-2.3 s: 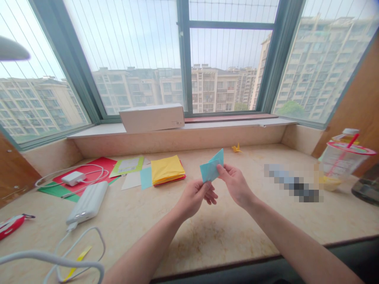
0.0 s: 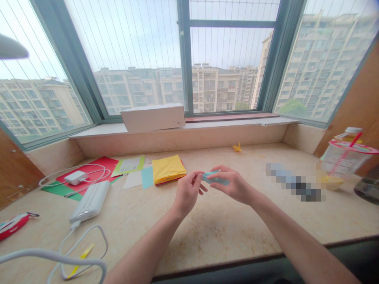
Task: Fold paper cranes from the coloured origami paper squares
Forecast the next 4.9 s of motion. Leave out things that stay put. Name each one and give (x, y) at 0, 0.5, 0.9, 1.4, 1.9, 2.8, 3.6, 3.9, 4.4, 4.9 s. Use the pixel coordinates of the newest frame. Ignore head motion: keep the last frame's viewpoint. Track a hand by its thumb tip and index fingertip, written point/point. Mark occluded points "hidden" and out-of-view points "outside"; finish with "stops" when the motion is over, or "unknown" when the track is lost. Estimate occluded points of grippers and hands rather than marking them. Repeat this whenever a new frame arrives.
light blue folded origami paper: (216, 178) (216, 181) (214, 182) (214, 179) (211, 162) (215, 168) (209, 169) (208, 173) (207, 175) (209, 169)
left hand: (204, 174)/(206, 176) (206, 177)/(205, 191) (206, 179)/(207, 185) (206, 178)/(206, 196) (212, 178)/(216, 186) (219, 185)/(220, 193) (217, 182)/(218, 189) (212, 179)/(219, 189) (206, 177)/(218, 193) (213, 181)/(217, 186)
right hand: (212, 185)/(207, 179) (214, 186)/(209, 183) (215, 181)/(212, 174) (220, 168)/(216, 165) (212, 171)/(212, 172) (211, 174)/(211, 177) (212, 176)/(210, 172) (212, 177)/(208, 176) (213, 180)/(204, 179) (213, 173)/(214, 165)

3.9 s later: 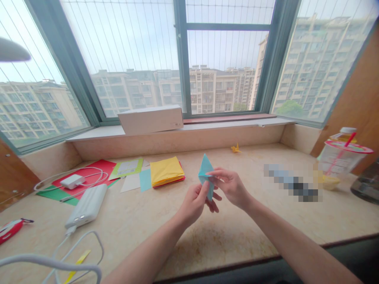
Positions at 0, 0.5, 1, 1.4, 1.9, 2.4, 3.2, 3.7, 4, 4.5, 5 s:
light blue folded origami paper: (206, 175) (205, 178) (207, 171) (206, 174) (207, 175) (206, 172) (201, 164) (205, 166) (207, 167) (206, 172) (202, 172)
left hand: (210, 182)/(217, 191) (204, 180)/(216, 195) (211, 183)/(215, 188) (203, 176)/(205, 179) (206, 177)/(206, 182) (209, 180)/(214, 183) (209, 180)/(213, 183) (210, 183)/(211, 190) (212, 185)/(213, 193) (210, 182)/(209, 184) (203, 177)/(207, 180)
right hand: (210, 179)/(206, 178) (210, 183)/(202, 182) (211, 176)/(212, 167) (210, 177)/(209, 170) (212, 173)/(209, 177) (211, 172)/(208, 176) (207, 177)/(205, 178) (210, 175)/(208, 178) (211, 172)/(211, 173) (210, 174)/(209, 174) (213, 180)/(203, 174)

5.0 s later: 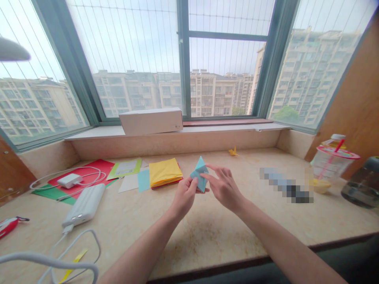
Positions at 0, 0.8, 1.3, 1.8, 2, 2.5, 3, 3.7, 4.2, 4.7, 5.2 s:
light blue folded origami paper: (200, 174) (200, 175) (204, 171) (197, 182) (197, 179) (201, 182) (206, 183) (208, 183) (202, 182) (199, 182) (209, 185)
left hand: (202, 178)/(205, 182) (200, 176)/(203, 180) (202, 177)/(205, 172) (206, 182)/(204, 182) (204, 182)/(204, 182) (206, 184)/(207, 187) (209, 186)/(212, 182) (204, 181)/(210, 178) (196, 176)/(204, 181) (192, 174)/(202, 176) (207, 183)/(213, 181)
right hand: (211, 181)/(202, 176) (206, 189)/(199, 187) (207, 181)/(205, 182) (206, 186)/(201, 184) (205, 192)/(199, 185) (207, 186)/(199, 180) (210, 180)/(209, 176) (209, 181)/(212, 181) (208, 183)/(204, 178) (204, 190)/(197, 180) (209, 179)/(210, 181)

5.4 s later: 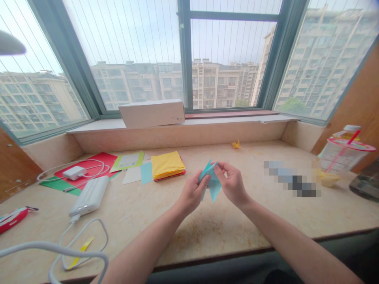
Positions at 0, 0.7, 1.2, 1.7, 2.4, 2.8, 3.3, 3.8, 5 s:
light blue folded origami paper: (211, 179) (212, 183) (211, 181) (212, 181) (213, 183) (213, 182) (217, 184) (206, 177) (202, 175)
left hand: (212, 176)/(214, 173) (214, 181)/(215, 180) (205, 172)/(214, 180) (210, 174)/(216, 177) (211, 176)/(214, 184) (211, 176)/(212, 185) (214, 179)/(214, 189) (204, 170)/(207, 177) (203, 171)/(203, 172)
right hand: (215, 167)/(210, 167) (212, 169)/(208, 167) (213, 167)/(209, 165) (213, 168)/(209, 166) (213, 167)/(211, 168) (212, 169)/(210, 167) (216, 165)/(213, 170) (208, 172)/(211, 163) (209, 173)/(207, 171)

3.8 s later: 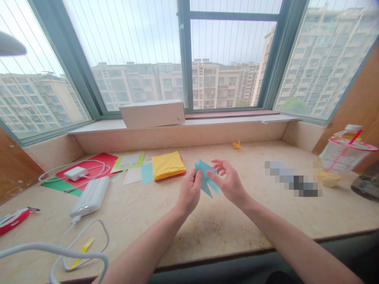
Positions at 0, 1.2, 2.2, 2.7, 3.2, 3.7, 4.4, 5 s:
light blue folded origami paper: (206, 177) (202, 175) (204, 169) (206, 170) (212, 171) (213, 169) (214, 175) (213, 167)
left hand: (204, 171)/(207, 177) (204, 171)/(203, 172) (191, 164)/(201, 168) (195, 165)/(202, 168) (200, 168)/(203, 177) (207, 173)/(207, 183) (209, 177)/(207, 189) (208, 174)/(209, 182)
right hand: (208, 172)/(211, 163) (210, 173)/(208, 171) (213, 174)/(207, 168) (215, 173)/(208, 170) (219, 169)/(217, 170) (221, 162)/(219, 152) (215, 168)/(214, 169) (220, 159)/(217, 164)

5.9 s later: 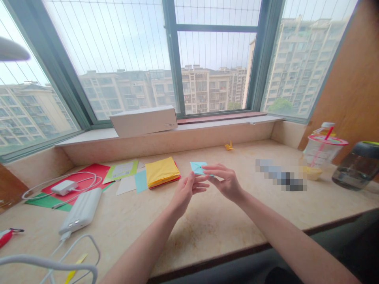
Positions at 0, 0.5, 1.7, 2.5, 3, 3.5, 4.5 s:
light blue folded origami paper: (198, 169) (197, 174) (197, 172) (199, 178) (195, 177) stops
left hand: (194, 171)/(203, 179) (198, 174)/(202, 174) (195, 174)/(189, 171) (204, 179)/(205, 177) (199, 175)/(201, 175) (194, 172)/(200, 178) (199, 175)/(202, 177)
right hand: (207, 177)/(203, 174) (204, 174)/(203, 170) (204, 175)/(201, 171) (204, 174)/(203, 173) (204, 177)/(199, 172) (203, 181)/(195, 179) (201, 176)/(201, 175)

